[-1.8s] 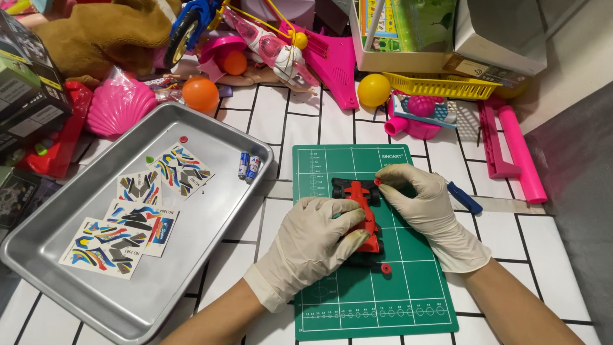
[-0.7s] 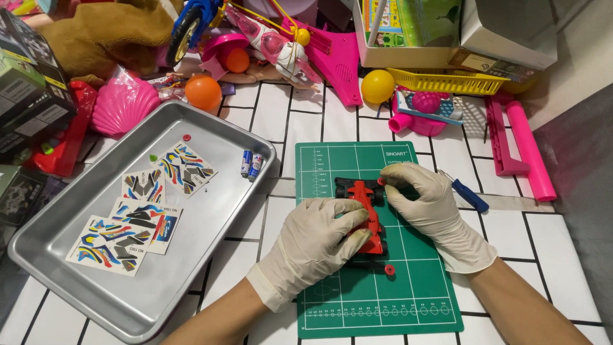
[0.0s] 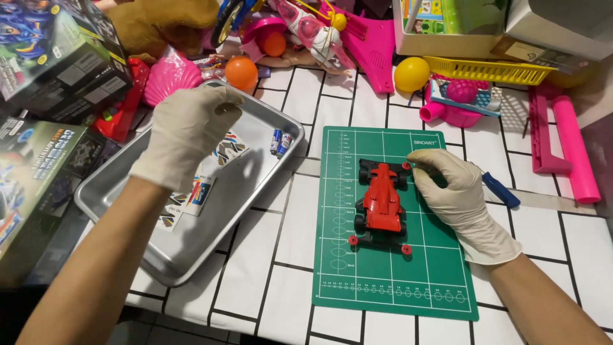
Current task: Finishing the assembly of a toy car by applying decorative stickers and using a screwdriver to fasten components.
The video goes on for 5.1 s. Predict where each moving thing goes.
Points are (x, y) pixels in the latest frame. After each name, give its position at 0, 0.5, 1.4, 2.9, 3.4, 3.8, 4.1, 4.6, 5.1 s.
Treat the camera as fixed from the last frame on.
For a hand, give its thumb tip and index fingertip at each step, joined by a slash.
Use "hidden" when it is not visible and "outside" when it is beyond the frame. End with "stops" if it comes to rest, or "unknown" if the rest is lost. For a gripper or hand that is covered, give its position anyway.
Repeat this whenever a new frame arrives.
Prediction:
left hand: (236, 111)/(241, 97) (226, 112)/(233, 107) (224, 114)/(228, 106) (366, 159)/(370, 135) (364, 162)/(369, 141) (362, 160)/(367, 144) (358, 159)/(368, 146) (359, 163)/(371, 155) (359, 157)/(368, 143)

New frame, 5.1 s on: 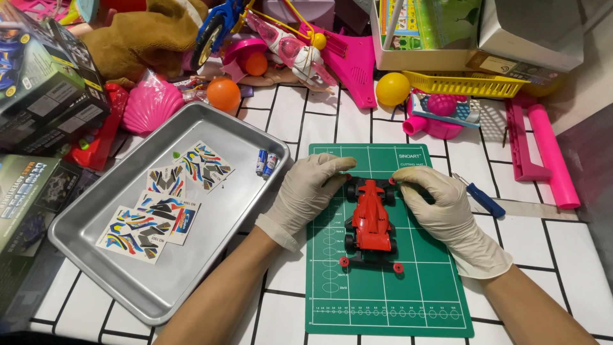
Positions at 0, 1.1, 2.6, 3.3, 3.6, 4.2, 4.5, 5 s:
left hand: (345, 176)/(353, 162) (346, 175)/(355, 163) (346, 173)/(355, 164) (345, 177)/(357, 165) (344, 175)/(355, 165) (342, 168)/(352, 159) (345, 170)/(353, 160) (227, 171)/(226, 155)

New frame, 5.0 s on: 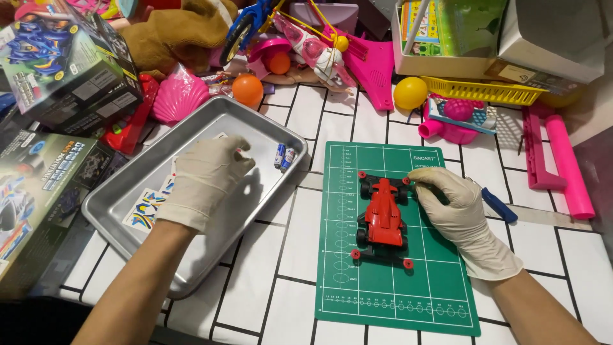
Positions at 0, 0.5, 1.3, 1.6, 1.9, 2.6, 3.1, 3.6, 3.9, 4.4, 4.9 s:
blue-handled screwdriver: (496, 203) (496, 203) (488, 191) (489, 196) (489, 183) (418, 202) (416, 201) (415, 198) (429, 195) (435, 196) (431, 190)
tiny metal screw: hidden hidden (326, 174) (364, 169) (367, 173) (374, 183) (375, 184) (375, 184) (378, 189) stops
left hand: (249, 161)/(248, 147) (241, 174)/(243, 164) (318, 178)/(323, 172) (358, 173)/(363, 163) (364, 171)/(367, 157) (370, 188)/(375, 160) (373, 189)/(376, 162) (376, 188)/(378, 166) (374, 191)/(379, 168) (381, 195)/(381, 173) (380, 194)/(378, 173)
right hand: (415, 181)/(407, 178) (417, 182)/(409, 177) (468, 194)/(476, 172) (483, 213)/(491, 188) (478, 185)/(483, 179) (421, 207)/(415, 190) (421, 208)/(416, 191) (424, 207)/(417, 189) (427, 203)/(442, 174) (434, 203)/(456, 175) (427, 200)/(449, 165)

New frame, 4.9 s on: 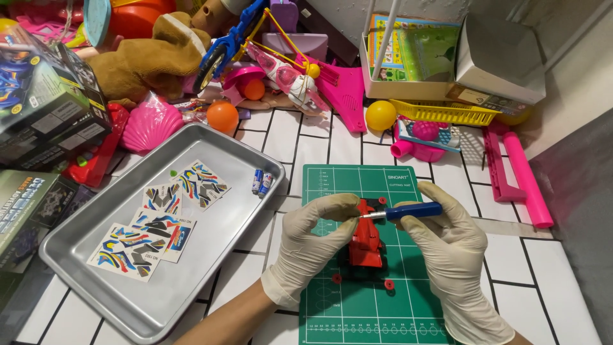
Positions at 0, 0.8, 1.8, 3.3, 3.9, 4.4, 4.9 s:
blue-handled screwdriver: (406, 212) (397, 234) (352, 268) (347, 271) stops
tiny metal screw: (359, 218) (351, 252) (334, 275) hidden hidden hidden hidden
left hand: (358, 219)/(355, 199) (338, 225)/(335, 221) (332, 281)/(326, 275) (332, 278)/(327, 279) stops
right hand: (403, 221)/(421, 186) (396, 246)/(413, 211) (358, 272)/(353, 244) (359, 273)/(348, 249) (357, 272)/(350, 252) (354, 276)/(353, 258) (358, 280)/(351, 262)

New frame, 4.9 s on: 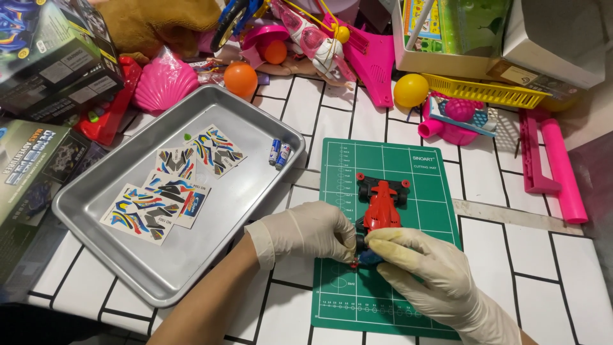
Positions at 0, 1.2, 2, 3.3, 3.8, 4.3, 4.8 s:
right hand: (381, 264)/(376, 244) (375, 261)/(375, 244) (378, 261)/(373, 243) (363, 272)/(371, 258) (364, 280)/(363, 260) (367, 269)/(366, 256) (381, 264)/(384, 246)

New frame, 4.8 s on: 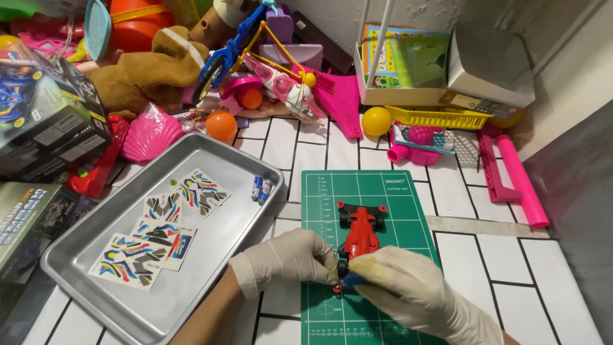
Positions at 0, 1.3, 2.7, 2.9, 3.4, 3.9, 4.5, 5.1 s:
blue-handled screwdriver: (352, 280) (414, 195) (411, 200) (415, 203) (395, 222) (394, 222) (395, 227) (393, 229)
left hand: (336, 282)/(335, 281) (202, 191)/(210, 182) (344, 250)/(347, 230) (356, 236)/(349, 209) (354, 241)/(346, 212) (357, 244)/(350, 214) (355, 238)/(351, 212) (348, 235)/(348, 217)
right hand: (355, 284)/(354, 266) (421, 191)/(425, 175) (418, 195)/(422, 178) (421, 201)/(429, 180) (396, 227)/(408, 204) (396, 226)/(407, 203) (393, 232)/(411, 210) (393, 241)/(410, 207)

